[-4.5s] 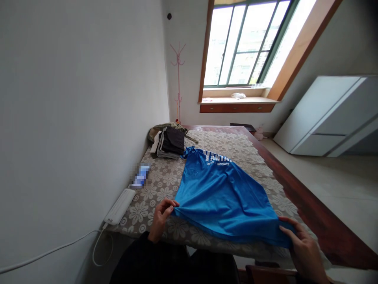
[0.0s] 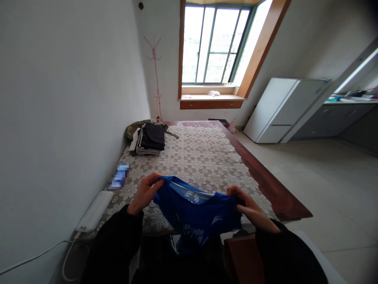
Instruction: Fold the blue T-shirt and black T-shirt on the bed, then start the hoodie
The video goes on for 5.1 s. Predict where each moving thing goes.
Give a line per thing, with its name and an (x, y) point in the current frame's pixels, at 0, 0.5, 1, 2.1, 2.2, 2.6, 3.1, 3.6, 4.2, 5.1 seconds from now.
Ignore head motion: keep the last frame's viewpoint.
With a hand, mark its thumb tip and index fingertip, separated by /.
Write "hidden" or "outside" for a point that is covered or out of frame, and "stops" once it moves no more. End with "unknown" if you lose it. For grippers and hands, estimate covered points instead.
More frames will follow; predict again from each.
blue marathon T-shirt: (195, 215) (191, 222) (212, 233) (186, 194) (186, 195) (185, 197) (188, 195) stops
left hand: (164, 181)/(165, 182) (158, 197)/(156, 196) (155, 164)/(154, 165) (147, 204)/(150, 201) (146, 204)/(150, 202) (141, 202)/(144, 201) (159, 169)/(155, 164) (160, 177)/(159, 169) (137, 180)/(133, 172) (127, 175)/(118, 169)
right hand: (234, 207)/(229, 198) (235, 209)/(233, 207) (270, 168)/(266, 168) (222, 203)/(218, 194) (224, 203)/(216, 195) (229, 199)/(224, 197) (206, 170)/(208, 163) (221, 177)/(225, 169) (225, 180)/(230, 170) (236, 183)/(240, 180)

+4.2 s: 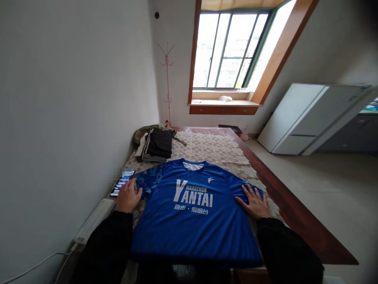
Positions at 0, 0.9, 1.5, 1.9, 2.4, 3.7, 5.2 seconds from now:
left hand: (140, 189)/(137, 180) (131, 183)/(122, 176) (138, 229)/(137, 233) (141, 235)/(137, 234) (169, 178)/(169, 172) (184, 175)/(181, 166) unknown
right hand: (238, 197)/(243, 186) (251, 205)/(256, 201) (257, 254)/(257, 258) (261, 245)/(262, 247) (231, 186)/(232, 179) (201, 178)/(205, 168) (235, 183)/(237, 180)

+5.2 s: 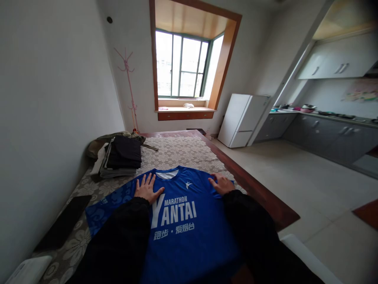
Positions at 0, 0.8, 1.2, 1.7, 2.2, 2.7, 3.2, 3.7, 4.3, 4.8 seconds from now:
blue marathon T-shirt: (177, 229) (179, 228) (177, 230) (178, 231) (178, 230) (178, 230) (170, 230) stops
right hand: (209, 179)/(210, 176) (227, 179)/(227, 179) (208, 170)/(206, 167) (215, 215)/(213, 207) (194, 194)/(193, 181) (181, 189)/(180, 179) (176, 182)/(173, 183) (176, 184)/(173, 184) (171, 195)/(166, 194) (162, 216)/(153, 201)

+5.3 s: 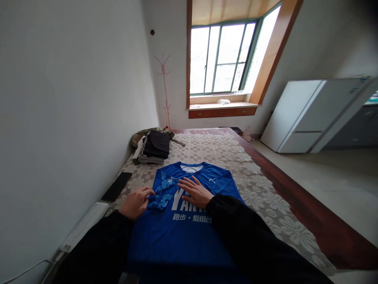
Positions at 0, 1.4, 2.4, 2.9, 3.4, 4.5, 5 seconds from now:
blue marathon T-shirt: (188, 218) (194, 220) (194, 220) (195, 217) (194, 236) (193, 251) (197, 272)
left hand: (149, 198)/(156, 197) (171, 181)/(163, 172) (136, 276)/(129, 275) (142, 276)/(140, 267) outside outside unknown
right hand: (182, 197)/(177, 185) (211, 182)/(220, 171) outside outside outside outside unknown

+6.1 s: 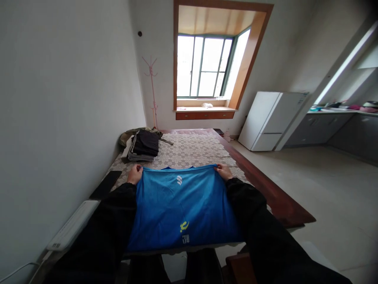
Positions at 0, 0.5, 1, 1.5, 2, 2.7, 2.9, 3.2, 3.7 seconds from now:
blue marathon T-shirt: (183, 207) (182, 204) (182, 204) (182, 205) (182, 207) (183, 212) (182, 216) (182, 204) (182, 193)
left hand: (143, 167)/(143, 167) (143, 167)/(141, 165) (127, 229)/(121, 232) (123, 244)/(119, 241) (117, 245)/(112, 246) (110, 260)/(110, 249) (101, 259)/(101, 257) (109, 217)/(110, 217) (138, 177)/(138, 178)
right hand: (214, 167)/(213, 168) (215, 169)/(215, 167) (248, 223)/(249, 226) (247, 239)/(248, 234) (254, 234)/(254, 235) (262, 243)/(260, 235) (270, 246)/(267, 242) (258, 212)/(256, 210) (221, 175)/(220, 176)

